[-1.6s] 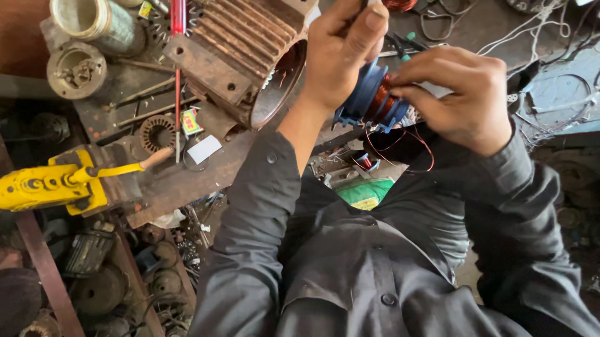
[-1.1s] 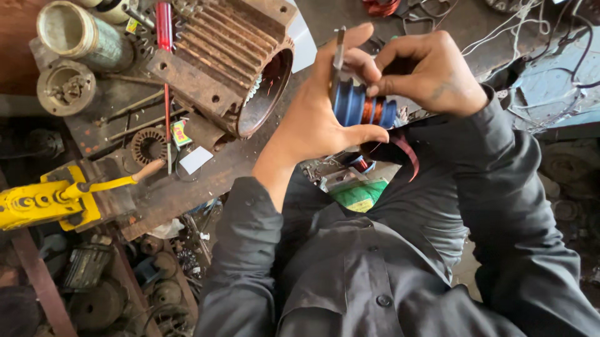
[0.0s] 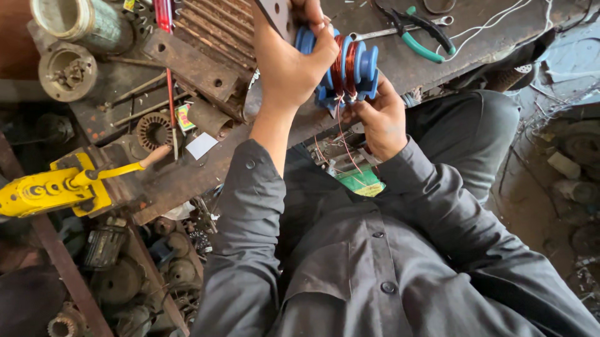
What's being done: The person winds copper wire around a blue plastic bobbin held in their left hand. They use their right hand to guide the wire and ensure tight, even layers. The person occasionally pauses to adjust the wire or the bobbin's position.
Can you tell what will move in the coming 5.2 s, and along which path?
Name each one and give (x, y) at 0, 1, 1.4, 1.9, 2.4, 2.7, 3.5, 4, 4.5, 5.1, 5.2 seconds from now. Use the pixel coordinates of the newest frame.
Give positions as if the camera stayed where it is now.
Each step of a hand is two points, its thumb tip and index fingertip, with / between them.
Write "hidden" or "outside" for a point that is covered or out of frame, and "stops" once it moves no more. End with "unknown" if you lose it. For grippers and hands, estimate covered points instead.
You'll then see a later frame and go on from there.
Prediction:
blue plastic bobbin on a metal bar: (339, 66) (354, 77) (363, 73) (359, 69) (362, 77) (373, 93) (374, 109) (362, 106) (344, 136) (364, 71) (359, 70)
copper wire strand: (343, 139) (339, 143) (341, 126) (343, 137) (358, 136) (376, 129) (375, 179) (386, 143) hidden hidden hidden
left hand: (333, 27)/(307, 12) (365, 31)/(332, 18) (377, 46)/(340, 18) (363, 34)/(322, 10) (373, 100)/(348, 26) (369, 148)/(361, 43) (380, 154)/(367, 80) (368, 146)/(352, 79) (345, 182)/(315, 140) (334, 88)/(336, 51) (342, 68)/(340, 49)
right hand: (354, 99)/(358, 77) (340, 169)/(329, 159) (351, 164)/(343, 147) (361, 107)/(354, 95) (359, 122)/(358, 112) (373, 134)/(366, 128) (393, 174)/(392, 138) (417, 126)/(380, 127) (396, 105)/(364, 88) (401, 31)/(376, 30) (391, 33)/(371, 35)

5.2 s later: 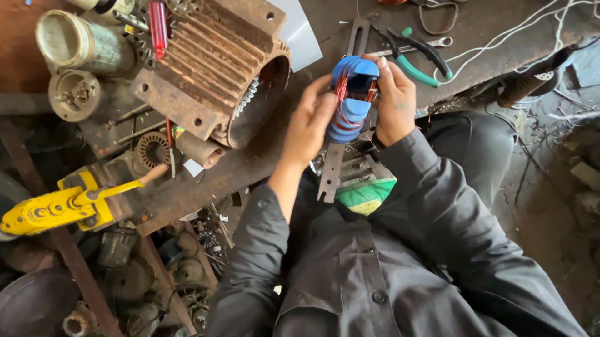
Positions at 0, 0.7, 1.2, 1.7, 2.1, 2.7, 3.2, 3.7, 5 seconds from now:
blue plastic bobbin on a metal bar: (352, 98) (362, 103) (360, 109) (361, 112) (360, 111) (359, 110) (355, 114) (355, 108) (333, 119)
left hand: (333, 98)/(332, 76) (352, 81)/(343, 86) (354, 85)/(346, 88) (355, 82)/(349, 83) (358, 87)/(351, 86) (354, 85)/(349, 86) (352, 83)/(346, 82) (347, 94)/(350, 76) (315, 97)/(331, 77)
right hand: (384, 61)/(365, 60) (379, 70)/(382, 78) (374, 74)/(385, 83) (369, 72)/(377, 76) (367, 70)/(375, 74) (387, 60)/(374, 74) (381, 77)/(365, 76) (378, 72)/(362, 73) (355, 160)/(367, 132)

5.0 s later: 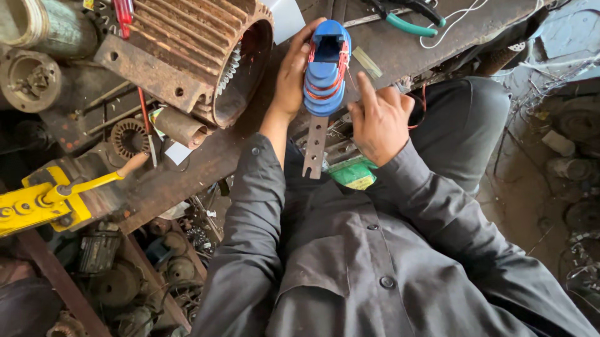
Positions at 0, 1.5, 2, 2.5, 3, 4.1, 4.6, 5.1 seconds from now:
blue plastic bobbin on a metal bar: (325, 70) (348, 77) (353, 81) (370, 92) (369, 106) (340, 70) (346, 37) (363, 45)
copper wire strand: (423, 101) (374, 117) (355, 137) (370, 139) (364, 156) hidden hidden hidden
left hand: (306, 46)/(320, 26) (316, 107)/(318, 92) (350, 155)/(341, 142) (361, 158)/(358, 164) (359, 181)/(353, 180) (297, 89)/(286, 95) outside outside
right hand: (351, 106)/(361, 71) (349, 140)/(357, 104) (360, 138)/(362, 114) (373, 159)/(373, 143) (367, 175)/(368, 162) (354, 12)/(351, 17) (350, 48)/(344, 52) (361, 121)/(366, 115)

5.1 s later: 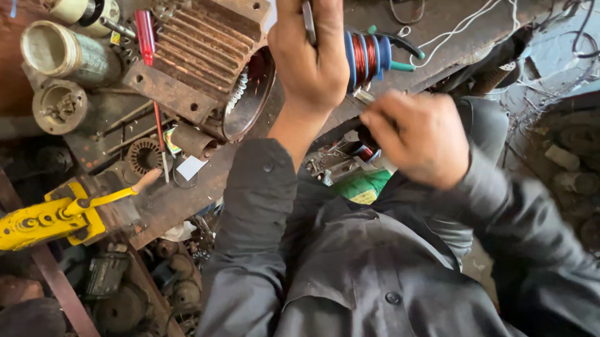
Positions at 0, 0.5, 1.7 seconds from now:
blue plastic bobbin on a metal bar: (364, 59) (365, 86) (381, 84)
left hand: outside (350, 16)/(350, 22) (371, 9)/(369, 10)
right hand: (365, 126)/(368, 121) (358, 36)/(359, 36) (364, 10)/(359, 3)

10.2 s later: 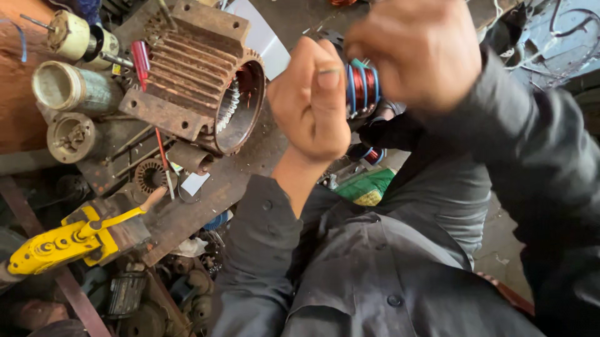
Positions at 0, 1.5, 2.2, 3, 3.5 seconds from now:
blue plastic bobbin on a metal bar: (361, 90) (360, 77) (349, 51) (348, 61) (378, 55)
left hand: (329, 61)/(332, 82) outside/(343, 32) outside/(304, 6) outside/(300, 20) outside/(356, 13)
right hand: (372, 62)/(360, 53) (346, 3)/(347, 6) (366, 172)/(358, 158) (348, 107)/(341, 100) (379, 95)/(368, 91)

